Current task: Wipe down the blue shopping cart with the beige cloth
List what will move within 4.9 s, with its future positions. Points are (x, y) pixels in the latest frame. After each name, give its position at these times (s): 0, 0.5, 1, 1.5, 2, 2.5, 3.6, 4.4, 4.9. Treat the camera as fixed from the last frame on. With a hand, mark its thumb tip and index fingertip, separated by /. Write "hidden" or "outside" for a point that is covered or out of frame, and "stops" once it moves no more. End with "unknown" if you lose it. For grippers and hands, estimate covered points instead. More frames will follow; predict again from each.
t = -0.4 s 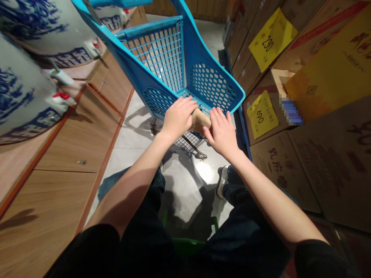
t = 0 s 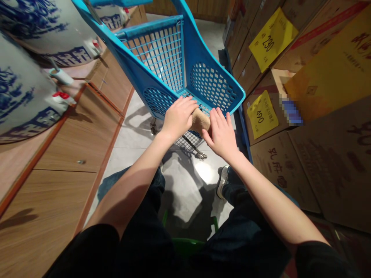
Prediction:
beige cloth: (200, 120) (199, 121) (201, 120) (219, 108) (203, 120) (201, 123) (203, 121) (206, 118) (201, 116)
right hand: (202, 132)/(207, 114) (199, 134)/(203, 114) (210, 116)/(204, 113) (215, 121)/(210, 116) (206, 124)/(201, 114) (208, 127)/(199, 119) (212, 126)/(201, 117) (209, 123)/(198, 115) (208, 126)/(196, 119)

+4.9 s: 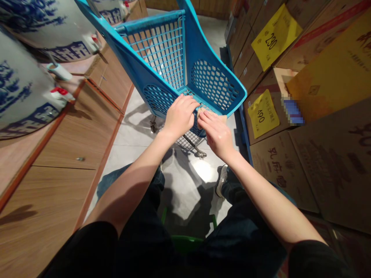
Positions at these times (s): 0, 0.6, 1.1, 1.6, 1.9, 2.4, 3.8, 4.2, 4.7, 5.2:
beige cloth: (202, 114) (202, 117) (204, 115) (202, 115) (203, 115) (209, 112) (216, 103) (215, 105) (209, 108) (209, 105)
right hand: (208, 124)/(196, 117) (205, 122)/(199, 114) (211, 120)/(203, 113) (204, 127)/(197, 119) (207, 121)/(201, 109) (217, 125)/(210, 119) (218, 122)/(208, 110) (219, 123)/(207, 113) (215, 126)/(203, 114) (216, 126)/(203, 113)

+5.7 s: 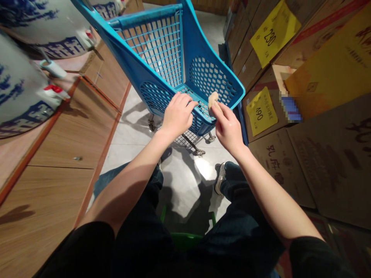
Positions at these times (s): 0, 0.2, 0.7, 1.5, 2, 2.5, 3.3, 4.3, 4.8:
beige cloth: (213, 102) (205, 104) (209, 103) (210, 103) (207, 105) (202, 104) (204, 105) stops

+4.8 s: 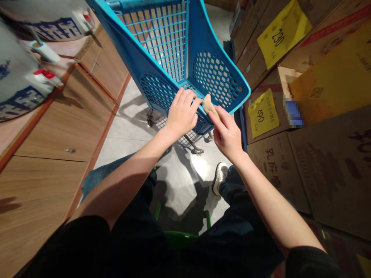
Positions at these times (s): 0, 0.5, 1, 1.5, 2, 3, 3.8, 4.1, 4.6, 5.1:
beige cloth: (208, 104) (207, 103) (208, 106) (212, 104) (221, 101) (227, 98) (225, 98) (221, 100) (224, 98) (220, 100)
right hand: (220, 124)/(208, 110) (219, 122)/(208, 108) (218, 124)/(207, 110) (221, 120)/(211, 107) (225, 118)/(217, 104) (230, 118)/(223, 102) (229, 119)/(221, 103) (227, 119)/(217, 105) (229, 119)/(220, 104) (226, 119)/(217, 105)

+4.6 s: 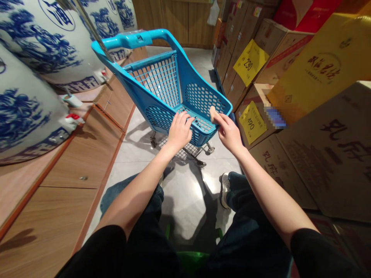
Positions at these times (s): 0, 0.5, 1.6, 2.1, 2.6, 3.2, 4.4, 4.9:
beige cloth: (213, 114) (210, 116) (200, 122) (200, 121) (203, 119) (211, 115) (203, 120) (204, 121)
right hand: (220, 129)/(210, 118) (218, 130)/(208, 119) (214, 134)/(202, 125) (213, 134)/(200, 126) (215, 133)/(203, 123) (220, 129)/(210, 119) (216, 132)/(204, 124) (216, 132)/(204, 124)

